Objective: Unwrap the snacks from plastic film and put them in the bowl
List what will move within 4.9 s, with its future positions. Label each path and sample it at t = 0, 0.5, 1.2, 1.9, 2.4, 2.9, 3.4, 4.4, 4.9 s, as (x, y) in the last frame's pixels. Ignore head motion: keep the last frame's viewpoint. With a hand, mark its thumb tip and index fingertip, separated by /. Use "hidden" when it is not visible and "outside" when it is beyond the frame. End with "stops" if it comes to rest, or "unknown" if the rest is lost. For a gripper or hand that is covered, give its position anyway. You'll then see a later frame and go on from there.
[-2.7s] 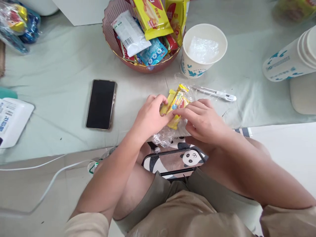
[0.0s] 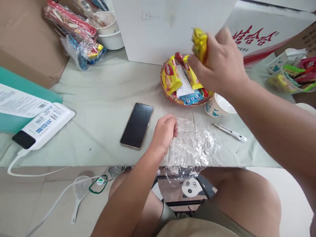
narrow yellow snack bar packet: (199, 46) (193, 97) (197, 96) stops
clear plastic film: (190, 146) (196, 149) (190, 151) (209, 145) (202, 147) (193, 137) (195, 130) (209, 130) (222, 130)
left hand: (176, 123)/(175, 128) (179, 121)/(176, 126) (183, 122)/(178, 127) (194, 138)/(190, 133) (183, 123)/(179, 125) (175, 117)/(170, 111) (180, 114)/(166, 103) (182, 116)/(166, 111) (201, 138)/(191, 124)
right hand: (187, 61)/(192, 56) (201, 98)/(198, 95) (201, 137)/(204, 115) (223, 127)/(222, 132) (221, 131)/(222, 136) unknown

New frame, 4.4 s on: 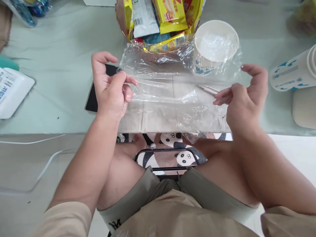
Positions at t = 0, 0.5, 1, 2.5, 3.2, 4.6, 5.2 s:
clear plastic film: (178, 89) (186, 83) (174, 96) (186, 86) (187, 87) (173, 108) (173, 100)
left hand: (131, 66)/(113, 61) (153, 92)/(140, 75) (128, 97)/(126, 92) (164, 80)/(165, 91) (169, 89)/(163, 97) (160, 95)/(156, 99) (171, 99)/(165, 94)
right hand: (228, 91)/(241, 72) (228, 95)/(231, 70) (237, 97)/(243, 104) (196, 79)/(187, 96) (201, 78)/(190, 95) (194, 108)/(203, 109) (180, 103)/(184, 99)

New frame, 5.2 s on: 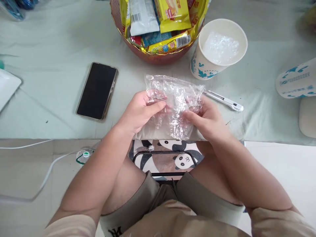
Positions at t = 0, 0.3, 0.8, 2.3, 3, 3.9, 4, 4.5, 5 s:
clear plastic film: (174, 105) (176, 110) (171, 110) (176, 97) (183, 94) (181, 115) (182, 116) (182, 106) (193, 90)
white utility knife: (223, 100) (223, 100) (223, 100) (223, 100) (229, 96) (208, 105) (209, 101) (214, 95) (229, 85)
left hand: (171, 105)/(165, 99) (165, 108)/(160, 100) (161, 104)/(157, 97) (165, 103)/(165, 97) (169, 115)/(177, 94) (179, 118)/(177, 109) (182, 118)/(179, 104) (182, 108)/(172, 108) (192, 93)/(178, 75)
right hand: (181, 110)/(186, 104) (187, 105)/(190, 107) (194, 109)/(189, 113) (201, 101)/(204, 99) (209, 99)/(214, 97) (188, 110)/(188, 112) (188, 108)/(187, 106) (185, 105)/(194, 93) (218, 83)/(210, 80)

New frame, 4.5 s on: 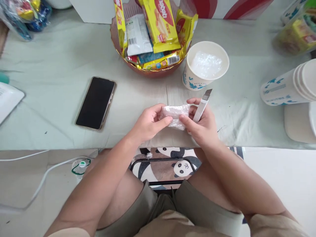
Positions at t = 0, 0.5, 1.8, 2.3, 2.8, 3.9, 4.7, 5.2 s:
clear plastic film: (175, 116) (186, 100) (203, 65) hidden hidden hidden hidden hidden
white utility knife: (201, 107) (214, 98) (177, 93) (174, 89) (159, 90) (154, 89) (187, 83) (305, 33)
single paper cup with blue print: (205, 66) (205, 66) (205, 66) (205, 66) (205, 66) (311, 3) outside outside
left hand: (175, 118)/(167, 118) (182, 105)/(170, 89) (175, 112)/(171, 120) (170, 110)/(169, 117) (166, 108)/(157, 105) (163, 102)/(159, 95) (185, 98)/(180, 91) (285, 49)/(290, 46)
right hand: (178, 115)/(185, 104) (206, 95)/(199, 92) (204, 67)/(201, 67) unknown

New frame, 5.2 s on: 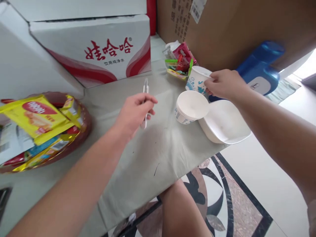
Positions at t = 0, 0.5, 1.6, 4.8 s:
yellow Nabati wafer packet: outside outside outside (166, 77)
narrow yellow snack bar packet: (44, 153) (44, 153) (44, 153) (192, 85)
clear plastic film: hidden (189, 67) (163, 48) (163, 48)
white utility knife: (146, 104) (168, 77) outside (156, 93)
single paper cup with blue print: (199, 81) (188, 70) (167, 57) (167, 57)
pink gold-rimmed snack bowl: (39, 132) (39, 132) (39, 132) (182, 81)
clear tub of colorful sachets: (179, 65) (173, 55) (156, 42) (156, 42)
left hand: (155, 105)/(155, 104) (177, 71)/(173, 74) outside (168, 86)/(160, 80)
right hand: (210, 84)/(210, 89) (189, 78)/(188, 82) (71, 166)/(61, 141) (195, 63)/(200, 61)

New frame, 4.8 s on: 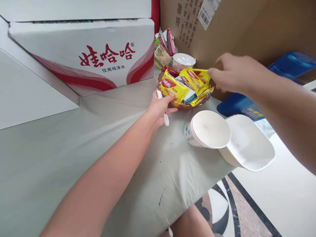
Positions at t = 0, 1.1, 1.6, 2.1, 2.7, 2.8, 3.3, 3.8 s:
yellow Nabati wafer packet: (173, 88) (175, 88) (177, 82) (176, 81) (142, 111) (142, 111) hidden hidden
narrow yellow snack bar packet: (202, 97) (202, 99) (205, 91) (203, 89) (179, 142) (179, 142) hidden hidden
white utility knife: (162, 107) (162, 107) (169, 99) (160, 105) hidden outside hidden hidden
pink gold-rimmed snack bowl: (187, 89) (193, 92) (189, 85) (184, 83) (195, 83) (195, 83) (195, 83) hidden
left hand: (175, 97)/(165, 90) (177, 97)/(170, 90) (179, 90)/(172, 84) (168, 87)/(162, 92) outside outside unknown

